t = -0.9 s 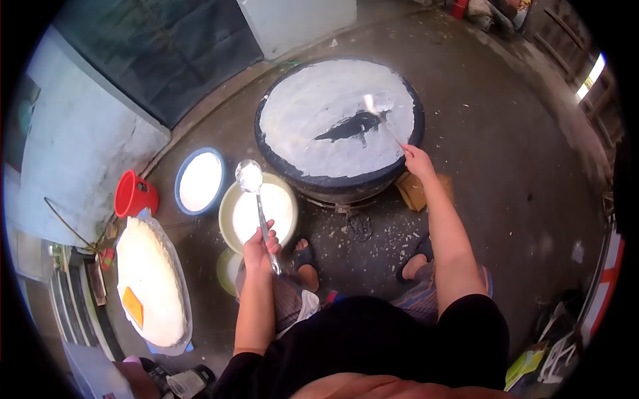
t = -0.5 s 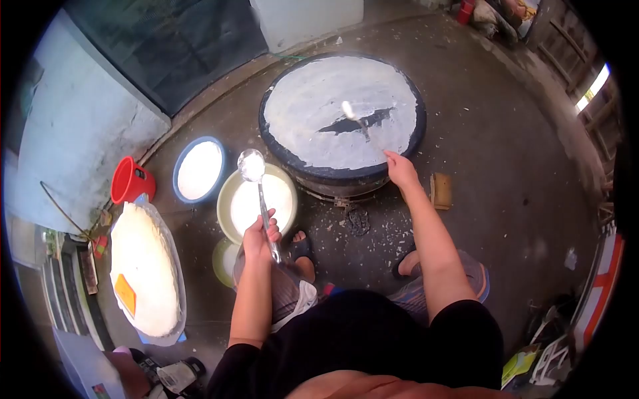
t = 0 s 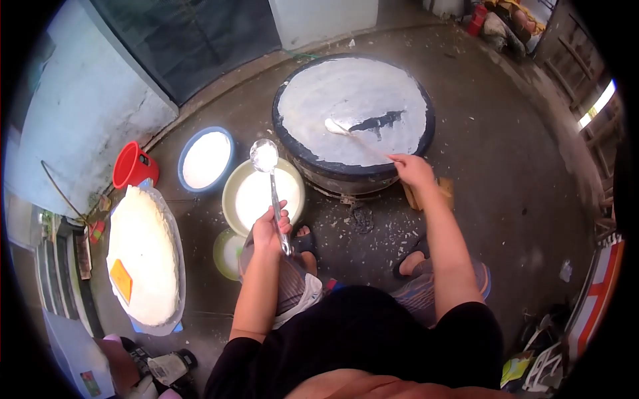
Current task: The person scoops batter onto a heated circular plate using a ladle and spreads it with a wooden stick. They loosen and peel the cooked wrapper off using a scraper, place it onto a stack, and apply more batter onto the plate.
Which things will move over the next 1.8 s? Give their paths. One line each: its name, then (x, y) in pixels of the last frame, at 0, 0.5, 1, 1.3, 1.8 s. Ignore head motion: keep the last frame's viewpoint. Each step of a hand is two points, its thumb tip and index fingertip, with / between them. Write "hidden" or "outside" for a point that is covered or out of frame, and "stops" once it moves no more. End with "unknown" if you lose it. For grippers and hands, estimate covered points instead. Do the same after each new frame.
wooden spreading stick: (361, 143) (362, 145) (395, 144) (411, 137) (416, 138)
right hand: (398, 163)/(393, 155) (387, 184)/(381, 168) (405, 183)/(407, 165) (421, 184)/(422, 167) (434, 169)/(430, 161)

